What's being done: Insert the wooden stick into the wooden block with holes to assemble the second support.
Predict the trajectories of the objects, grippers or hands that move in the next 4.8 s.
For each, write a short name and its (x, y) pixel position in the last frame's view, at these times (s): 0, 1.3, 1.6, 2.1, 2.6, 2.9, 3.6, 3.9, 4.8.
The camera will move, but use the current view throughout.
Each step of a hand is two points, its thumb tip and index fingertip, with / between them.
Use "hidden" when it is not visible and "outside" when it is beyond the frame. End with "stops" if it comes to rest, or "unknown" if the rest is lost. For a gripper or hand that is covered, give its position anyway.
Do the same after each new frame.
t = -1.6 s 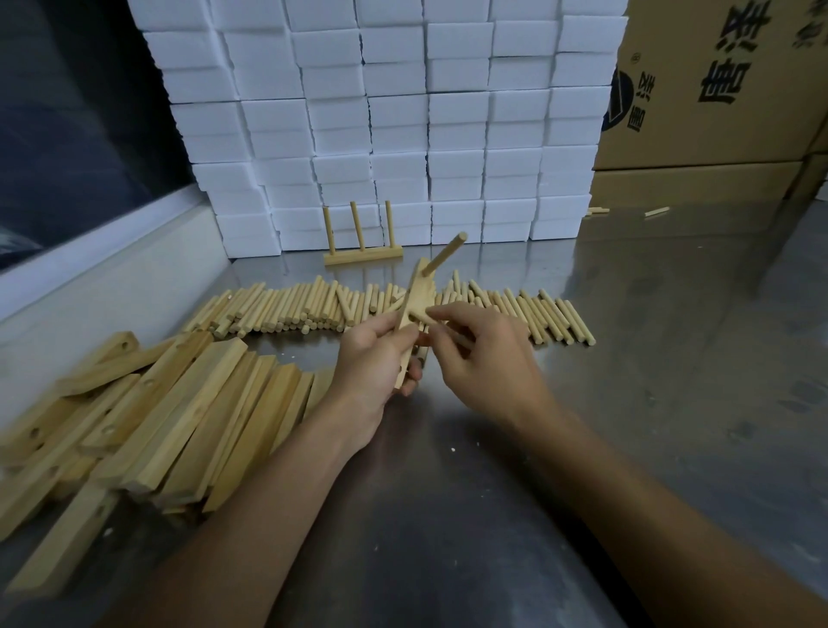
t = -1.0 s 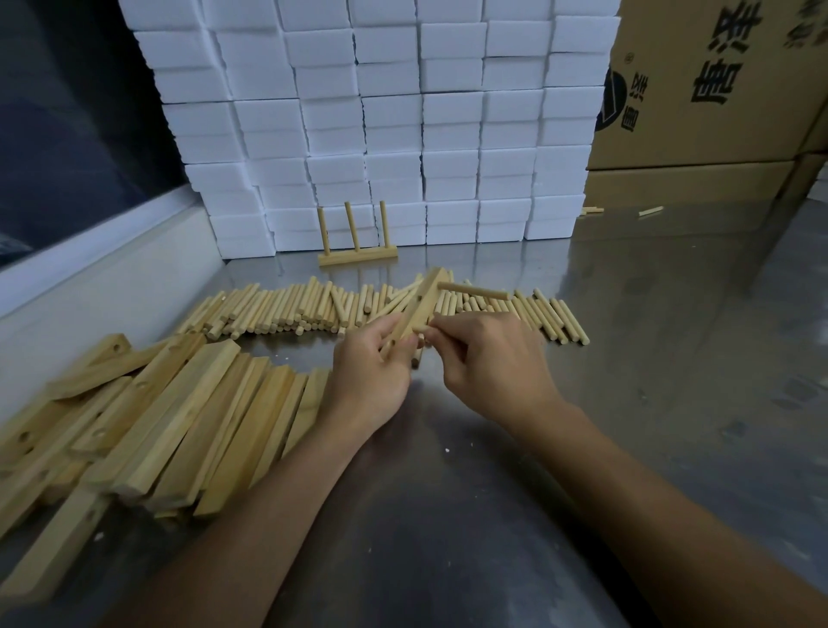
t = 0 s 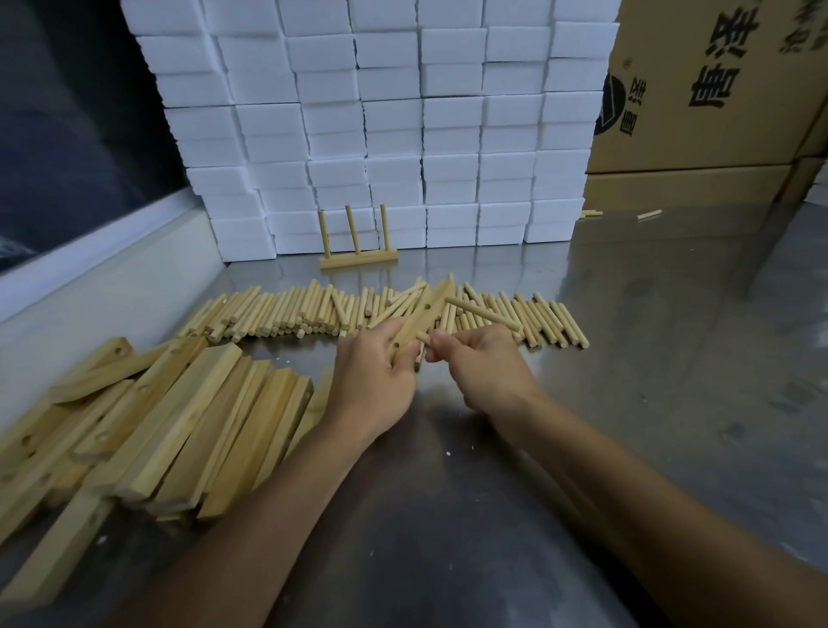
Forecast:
wooden block with holes and one peg: (419, 321) (371, 327) (371, 324) (371, 324) (381, 325) (384, 327) (386, 321) (394, 319) (389, 315)
round wooden stick: (437, 343) (386, 285) (386, 283) (383, 281) (398, 281) (401, 277) (412, 284) (431, 301) (437, 314)
round wooden stick: hidden (448, 341) (461, 305) (487, 306) (501, 294) (456, 299) (428, 345) (429, 357) (410, 359)
left hand: (414, 336)/(404, 309) (360, 323)/(382, 324) (359, 320)/(382, 318) (357, 319)/(380, 320) (365, 315)/(386, 319) (376, 316)/(397, 326) (372, 318)/(394, 315) (376, 314)/(390, 303) (381, 316)/(385, 295)
right hand: (437, 327)/(425, 361) (459, 345)/(472, 345) (465, 330)/(465, 303) (465, 313)/(480, 303) (489, 315)/(484, 286) (460, 295)/(443, 303) (410, 345)/(406, 352) (406, 354)/(405, 367) (409, 351)/(427, 381)

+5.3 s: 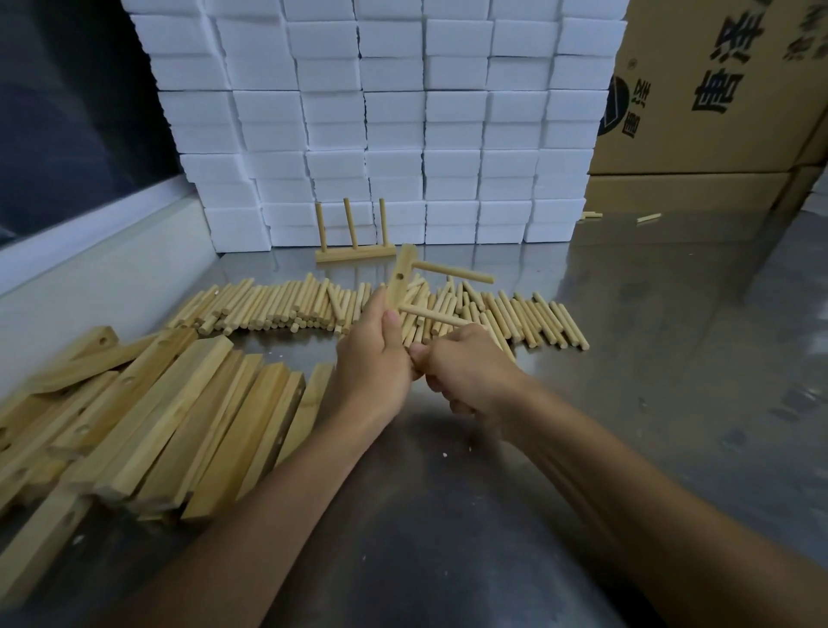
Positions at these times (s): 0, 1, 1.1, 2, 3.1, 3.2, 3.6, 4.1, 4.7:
wooden block with holes and one peg: (395, 300) (387, 302) (372, 306) (415, 283) (347, 259) (347, 254) (350, 250) stops
round wooden stick: (437, 316) (440, 304) (419, 282) (434, 234) (349, 226) (349, 222) stops
round wooden stick: (417, 355) (439, 357) (444, 331) (488, 257) (384, 226) stops
left hand: (387, 306)/(392, 292) (386, 311)/(391, 304) (379, 314)/(389, 315) (420, 328)/(416, 335) (435, 324)/(430, 349) (434, 320)/(429, 347) (435, 322)/(428, 346) (430, 328)/(429, 350) (424, 342)/(430, 355)
right hand: (415, 346)/(411, 377) (415, 355)/(436, 333) (435, 331)/(475, 303) (456, 296)/(459, 293) (380, 255)/(388, 255) (377, 252)/(387, 250) (388, 247)/(394, 244) (389, 238)/(396, 226) (469, 311)/(466, 311)

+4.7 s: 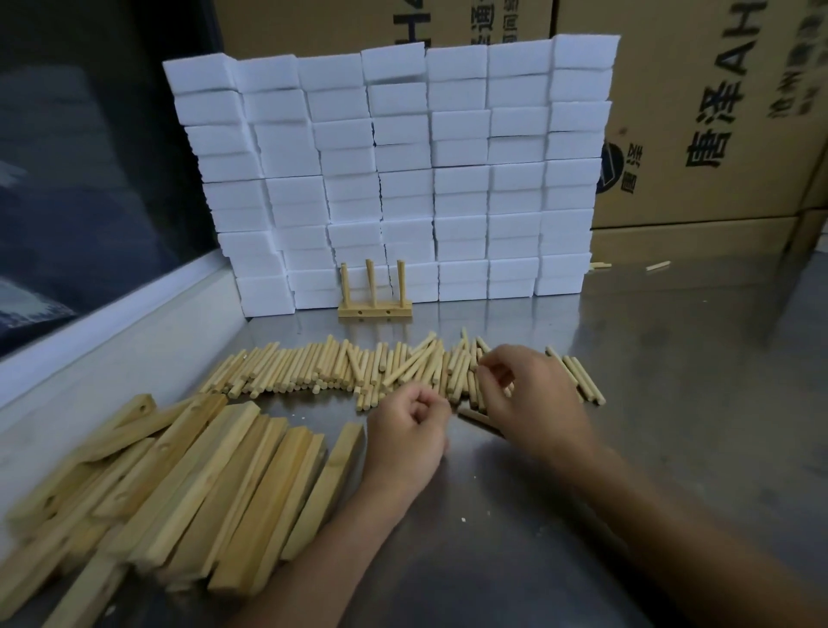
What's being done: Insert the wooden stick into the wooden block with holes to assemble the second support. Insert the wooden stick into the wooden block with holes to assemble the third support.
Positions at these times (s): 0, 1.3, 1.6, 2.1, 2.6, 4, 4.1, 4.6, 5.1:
wooden block with holes: (325, 488) hidden (381, 439) (400, 424) (385, 417) (413, 405) (414, 402) (418, 414) (427, 451)
round wooden stick: (483, 420) (456, 403) (458, 403) (448, 426) hidden (461, 386) (460, 386) (477, 397) (478, 370)
left hand: (440, 402)/(446, 416) (396, 376)/(395, 373) (396, 369)/(407, 372) (381, 356)/(414, 355) (388, 368)/(407, 374) (432, 398)/(455, 363) (432, 400)/(448, 367) (441, 407)/(456, 383) (447, 406)/(459, 417)
right hand: (482, 370)/(479, 371) (451, 400)/(454, 401) (435, 399)/(435, 394) (398, 438)/(410, 416) (470, 370)/(441, 389) (460, 384)/(463, 392) (459, 384)/(465, 396) (460, 388)/(458, 400) (463, 381)/(456, 372)

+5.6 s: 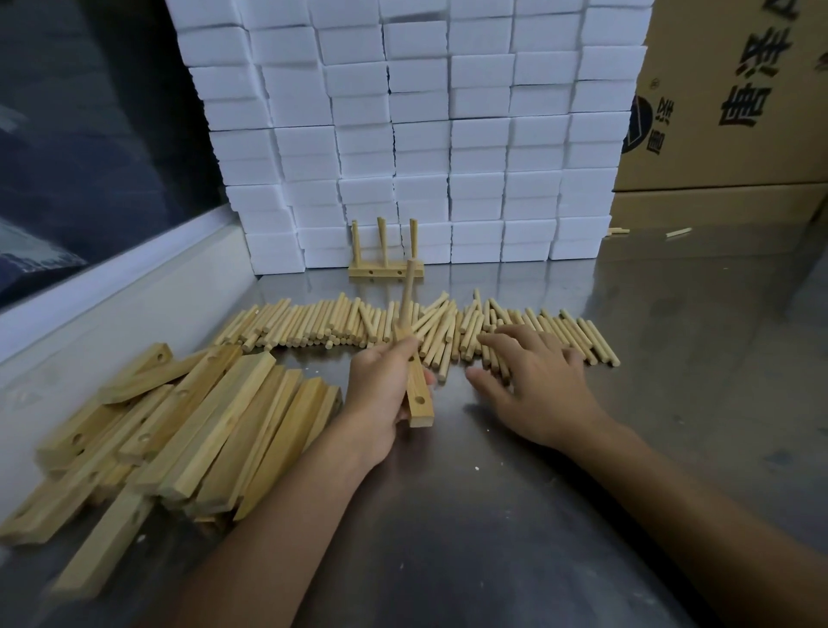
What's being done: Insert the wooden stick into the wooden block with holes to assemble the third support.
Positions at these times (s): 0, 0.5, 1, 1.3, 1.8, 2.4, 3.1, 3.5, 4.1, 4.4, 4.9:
wooden block with holes: (415, 378) (408, 372) (410, 370) (407, 373) (399, 363) (412, 355) (441, 357) stops
round wooden stick: (408, 295) (390, 293) (393, 292) (392, 291) (393, 281) (399, 279) (458, 278) (467, 282) (462, 287) (465, 290) (470, 292)
round wooden stick: hidden hidden (476, 389) (482, 363) (531, 348) (515, 325) (489, 336) (486, 326) (463, 320) (470, 319) (472, 319)
left hand: (415, 337)/(423, 348) (406, 333)/(418, 345) (408, 333)/(421, 346) (406, 333)/(421, 341) (393, 326)/(415, 336) (409, 342)/(425, 347) (444, 359)/(468, 354) (450, 357)/(472, 354) (445, 367)/(463, 367) (444, 366)/(464, 367) (451, 366)/(471, 368)
right hand: (468, 366)/(476, 330) (434, 386)/(435, 379) (490, 404)/(467, 358) (471, 367)/(474, 375) (505, 330)/(499, 346) (520, 328)/(505, 309) (484, 335)/(475, 336) (469, 330)/(462, 341) (446, 321)/(458, 342) (448, 325)/(450, 336) (450, 325)/(454, 346)

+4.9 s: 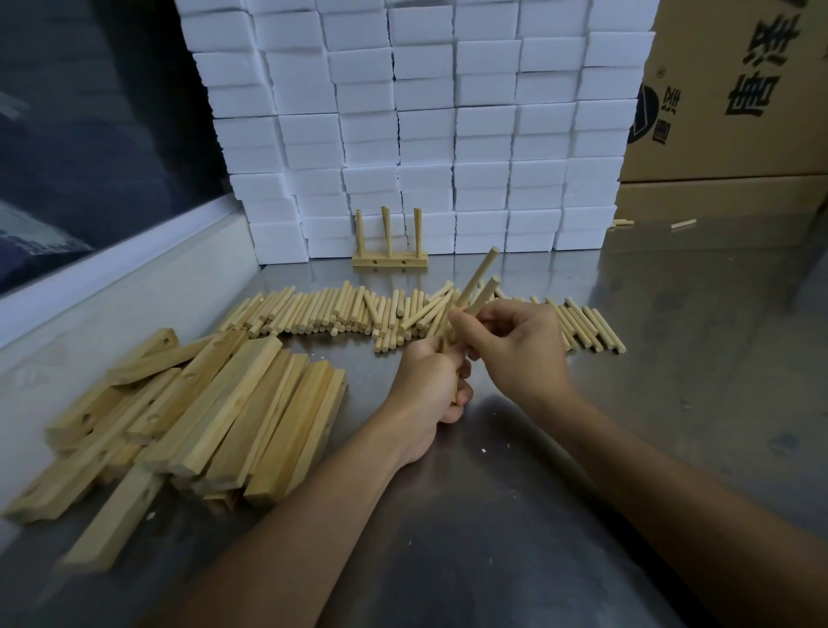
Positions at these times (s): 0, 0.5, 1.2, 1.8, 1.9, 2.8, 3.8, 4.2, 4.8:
wooden block with holes: (449, 343) (443, 349) (413, 345) (408, 344) (409, 344) (409, 345) (410, 347) stops
round wooden stick: (476, 277) (476, 274) (428, 265) (423, 269) (425, 270) (421, 268) (423, 272) stops
round wooden stick: (479, 303) (474, 307) (428, 296) (429, 298) (431, 298) (426, 296) (430, 302) stops
round wooden stick: hidden hidden hidden (531, 303) (534, 303) (520, 331) (442, 351) (437, 343) (440, 344)
left hand: (457, 351)/(477, 353) (434, 321)/(469, 338) (409, 325)/(441, 337) (400, 321)/(425, 341) (402, 320)/(425, 340) (401, 321)/(426, 341) (396, 321)/(442, 341) (396, 321)/(443, 342) (401, 321)/(445, 332)
right hand: (456, 309)/(460, 330) (455, 319)/(450, 324) (524, 345)/(533, 349) (528, 337)/(527, 278) (534, 341)/(529, 276) (495, 321)/(490, 308) (424, 358)/(422, 365) (414, 351)/(428, 373) (442, 322)/(440, 315)

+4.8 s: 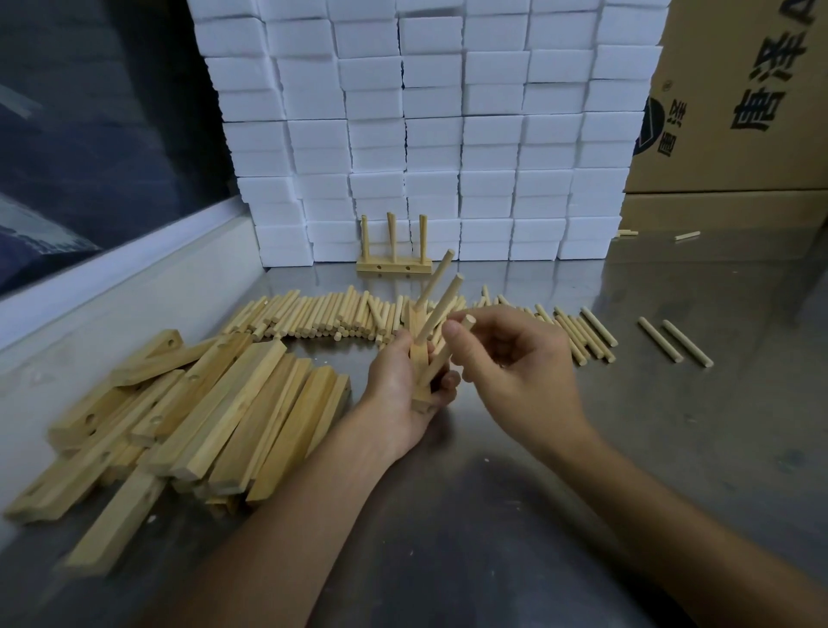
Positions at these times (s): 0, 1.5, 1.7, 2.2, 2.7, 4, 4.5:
wooden block with holes: (419, 356) (410, 337) (422, 343) (446, 329) (419, 275) (389, 273) (389, 273)
round wooden stick: (433, 280) (386, 270) (375, 285) (397, 279) (379, 239) (356, 245) (356, 245)
round wooden stick: (440, 308) (425, 285) (424, 292) (453, 281) (416, 237) (387, 243) (387, 243)
round wooden stick: (445, 352) (467, 310) (477, 304) (509, 290) (457, 236) (416, 243) (416, 243)
left hand: (405, 328)/(449, 340) (390, 316)/(442, 342) (388, 316)/(423, 329) (410, 312)/(402, 322) (435, 360)/(414, 343) (433, 359)/(419, 354) (433, 364)/(414, 350)
right hand: (448, 331)/(446, 323) (440, 359)/(440, 372) (470, 355)/(470, 361) (498, 333)/(500, 329) (458, 268)/(458, 275) (426, 260)/(434, 258) (471, 297)/(470, 300)

